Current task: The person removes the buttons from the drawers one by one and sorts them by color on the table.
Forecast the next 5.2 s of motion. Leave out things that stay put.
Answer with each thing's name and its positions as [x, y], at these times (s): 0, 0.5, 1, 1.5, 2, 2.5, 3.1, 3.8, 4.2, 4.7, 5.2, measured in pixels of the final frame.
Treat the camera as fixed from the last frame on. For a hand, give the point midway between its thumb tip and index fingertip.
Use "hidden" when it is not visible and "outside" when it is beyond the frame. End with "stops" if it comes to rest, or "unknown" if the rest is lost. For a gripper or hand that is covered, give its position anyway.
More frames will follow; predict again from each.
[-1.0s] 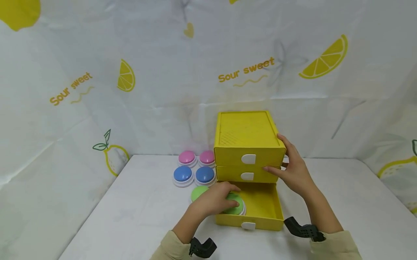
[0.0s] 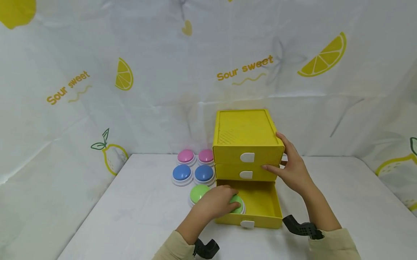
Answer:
green push button with white base: [236, 206] [237, 207] [238, 207] [236, 206] [235, 204] [205, 188] [176, 185] [176, 193] stops
left hand: [244, 202] [249, 203] [250, 204] [248, 206] [247, 202] [212, 182] [178, 178] [179, 185] [178, 187] [177, 183] [217, 202]

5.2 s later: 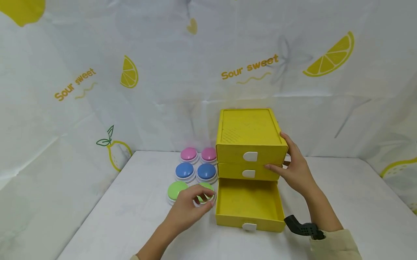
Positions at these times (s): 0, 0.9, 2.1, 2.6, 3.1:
yellow drawer with white handle: [250, 209] [250, 209] [250, 196] [250, 188] [249, 187]
left hand: [220, 200] [251, 230] [251, 202] [250, 190] [248, 190]

